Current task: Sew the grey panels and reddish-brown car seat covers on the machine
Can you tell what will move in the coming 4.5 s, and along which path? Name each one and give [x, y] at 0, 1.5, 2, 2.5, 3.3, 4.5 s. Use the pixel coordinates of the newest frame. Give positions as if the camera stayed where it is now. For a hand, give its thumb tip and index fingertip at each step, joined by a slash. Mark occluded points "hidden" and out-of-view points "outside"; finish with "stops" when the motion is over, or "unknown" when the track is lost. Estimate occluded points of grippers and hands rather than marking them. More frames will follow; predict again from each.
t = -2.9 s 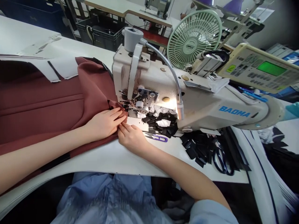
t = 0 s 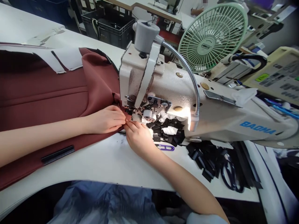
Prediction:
reddish-brown car seat cover: [44, 96] [27, 103] [26, 106] [33, 102] [29, 99] outside
purple thread snips: [165, 147] [165, 147] [165, 147] [165, 147] [165, 147] [155, 147]
left hand: [123, 122]/[125, 123] [122, 121]/[126, 117] [125, 120]/[127, 121] [126, 118]/[128, 121] [127, 112]/[126, 111] [23, 175]/[42, 158]
right hand: [127, 131]/[123, 125] [127, 123]/[126, 124] [122, 134]/[120, 133] [125, 136]/[120, 131] [127, 130]/[122, 123] [156, 150]/[155, 143]

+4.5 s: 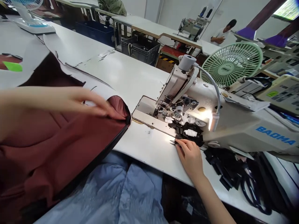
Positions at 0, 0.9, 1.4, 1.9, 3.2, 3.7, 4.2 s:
reddish-brown car seat cover: [54, 134] [52, 140] [53, 126] [36, 114] hidden [52, 126] [59, 106]
left hand: [96, 135]/[102, 130] [130, 115]/[129, 116] unknown
right hand: [178, 146]/[176, 140] [180, 145]/[178, 139] [120, 130]/[127, 135] [128, 112]/[123, 114] unknown

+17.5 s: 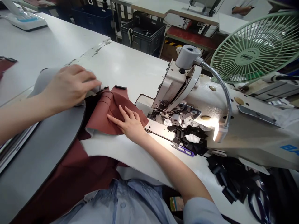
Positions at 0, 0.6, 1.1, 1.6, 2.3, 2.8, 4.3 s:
long reddish-brown strip with grey backing: [84, 146] [83, 177] [85, 173] [87, 174] [105, 167] [111, 166] [111, 171]
grey-backed seat panel with white strips: [40, 137] [63, 119] [76, 110] [78, 110] [91, 104] [94, 105] [99, 110]
right hand: [120, 124]/[109, 116] [129, 126]/[128, 126] [146, 122]/[145, 121] [145, 126]/[142, 126] [147, 125]/[144, 124] [144, 131]/[142, 126] [149, 128]/[147, 125]

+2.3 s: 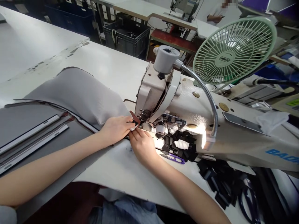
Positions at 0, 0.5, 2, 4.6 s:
long reddish-brown strip with grey backing: [77, 199] [85, 195] [86, 202] hidden
grey-backed seat panel with white strips: [56, 118] [61, 119] [68, 125] [71, 148]
left hand: [129, 127]/[132, 128] [130, 127]/[134, 128] [133, 125]/[133, 129] [137, 133]/[138, 135]
right hand: [132, 135]/[129, 133] [129, 141]/[127, 135] [134, 138]/[132, 134] unknown

